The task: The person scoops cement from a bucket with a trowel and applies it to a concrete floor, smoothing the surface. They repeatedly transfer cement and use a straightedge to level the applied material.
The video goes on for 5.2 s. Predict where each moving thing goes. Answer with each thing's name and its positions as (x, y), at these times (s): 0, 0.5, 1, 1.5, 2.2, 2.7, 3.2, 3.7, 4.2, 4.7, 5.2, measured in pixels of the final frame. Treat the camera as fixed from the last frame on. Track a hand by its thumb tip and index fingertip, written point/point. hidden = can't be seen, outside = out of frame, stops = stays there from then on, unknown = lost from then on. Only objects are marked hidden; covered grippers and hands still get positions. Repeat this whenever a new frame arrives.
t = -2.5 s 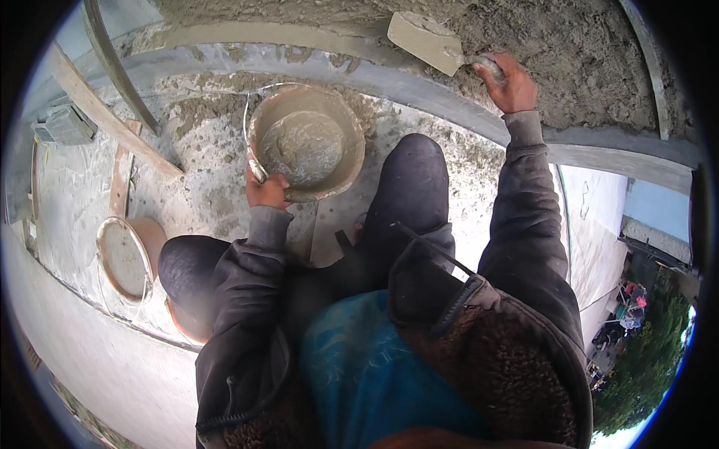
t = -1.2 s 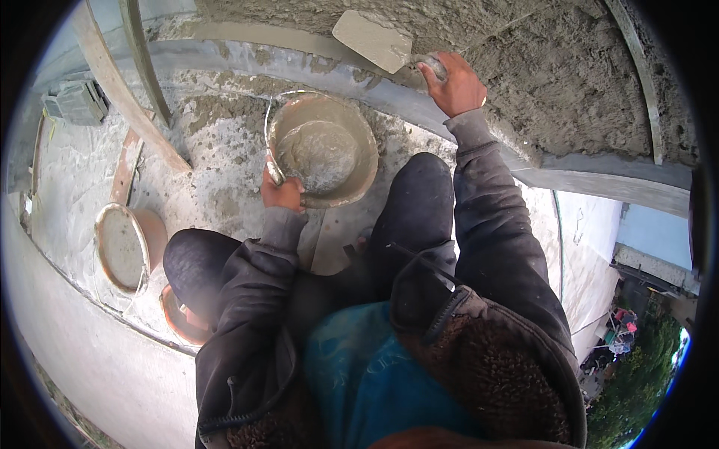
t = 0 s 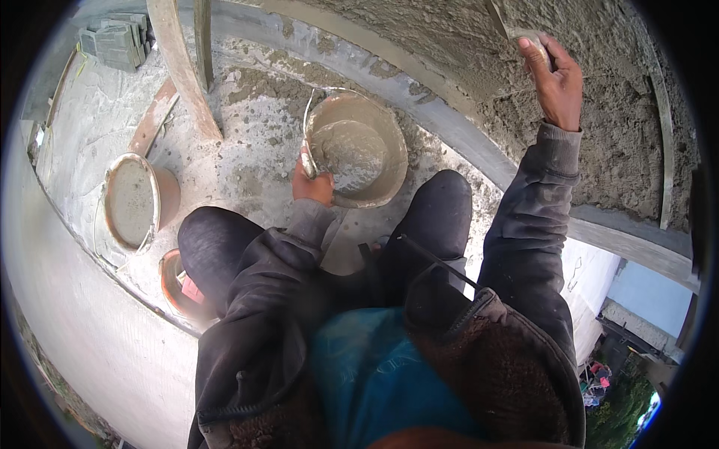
steel trowel with wooden handle: (503, 25) (381, 152) (341, 100) hidden (343, 97) outside (387, 128) (553, 141) (423, 153) (320, 125) (239, 126)
cement-coated mortar bucket: (354, 150) (351, 140) (312, 131) (294, 127) (317, 123) (315, 126) (353, 129) (362, 139) (375, 137) (298, 116) (229, 138)
left hand: (325, 174)/(311, 146) (325, 161)/(308, 126) (284, 160)/(259, 138) (273, 161)/(249, 137) (284, 156)/(263, 127) (284, 156)/(269, 125) (316, 160)/(303, 122) (328, 165)/(319, 132) (339, 158)/(330, 122) (273, 146)/(256, 126) (209, 174)/(200, 179)
right hand: (501, 48)/(504, 40) (389, 154)/(392, 141) (379, 107)/(390, 89) outside (393, 111)/(399, 90) (539, 23)/(543, 20) (421, 153)/(427, 139) (590, 164)/(583, 161) (474, 171)/(477, 149) (417, 151)/(420, 141) (386, 162)/(387, 155)

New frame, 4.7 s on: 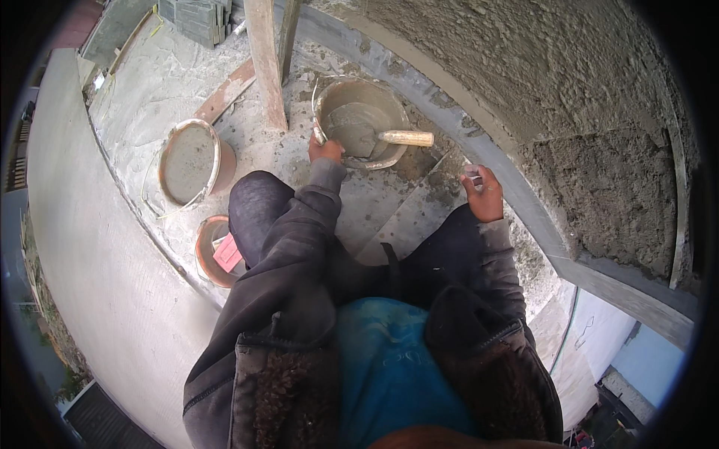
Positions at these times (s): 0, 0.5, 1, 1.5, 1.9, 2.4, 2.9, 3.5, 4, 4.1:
steel trowel with wooden handle: (380, 137) (304, 122) (316, 121) stops
cement-coated mortar bucket: (361, 125) (294, 130) (317, 130) stops
metal straightedge bar: (289, 31) (289, 31) outside outside (411, 59) (435, 92) (426, 78) (440, 80) (465, 78) (465, 76)
left hand: (334, 146)/(322, 125) (269, 158)/(258, 160) outside outside outside (330, 17)/(327, 21) (343, 17)/(336, 21) (350, 17)/(342, 21) (366, 4)/(362, 9) (364, 1)/(360, 7)
right hand: (459, 177)/(464, 168) (431, 182)/(433, 176) (444, 199)/(448, 194) (434, 195)/(436, 189) (492, 161)/(480, 154) (518, 161)/(504, 159) (507, 140)/(496, 141) (521, 139)/(509, 140) (558, 155)/(544, 156) (555, 153)/(542, 154)

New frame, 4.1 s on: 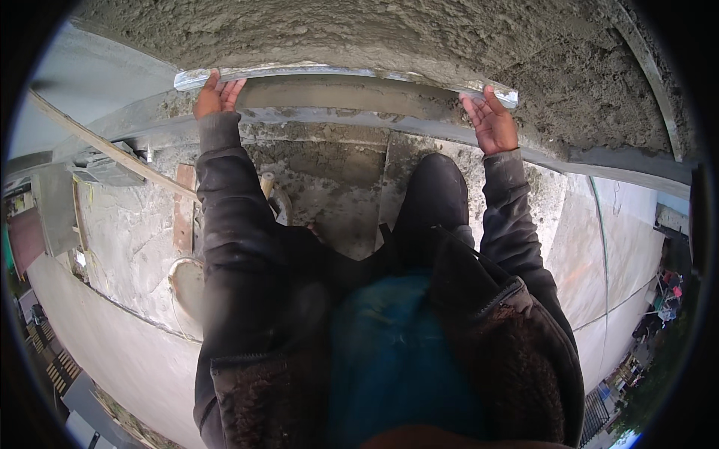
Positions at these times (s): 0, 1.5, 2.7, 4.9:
metal straightedge bar: (348, 71) (336, 70) (338, 23) (119, 264)
left hand: (213, 74)/(216, 77) (202, 79)/(207, 79) (125, 67)/(134, 61) unknown
right hand: (485, 87)/(473, 89) (472, 85)/(463, 87) (540, 51)/(516, 50) (219, 205)/(211, 218)

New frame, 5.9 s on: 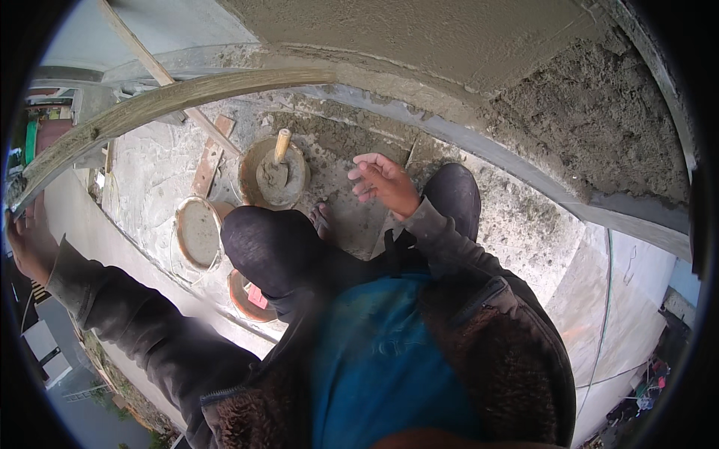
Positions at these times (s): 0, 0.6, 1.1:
metal straightedge bar: (157, 101) (392, 29) outside
right hand: (363, 165)/(355, 163) (534, 80)/(521, 87) (597, 39)/(572, 36)

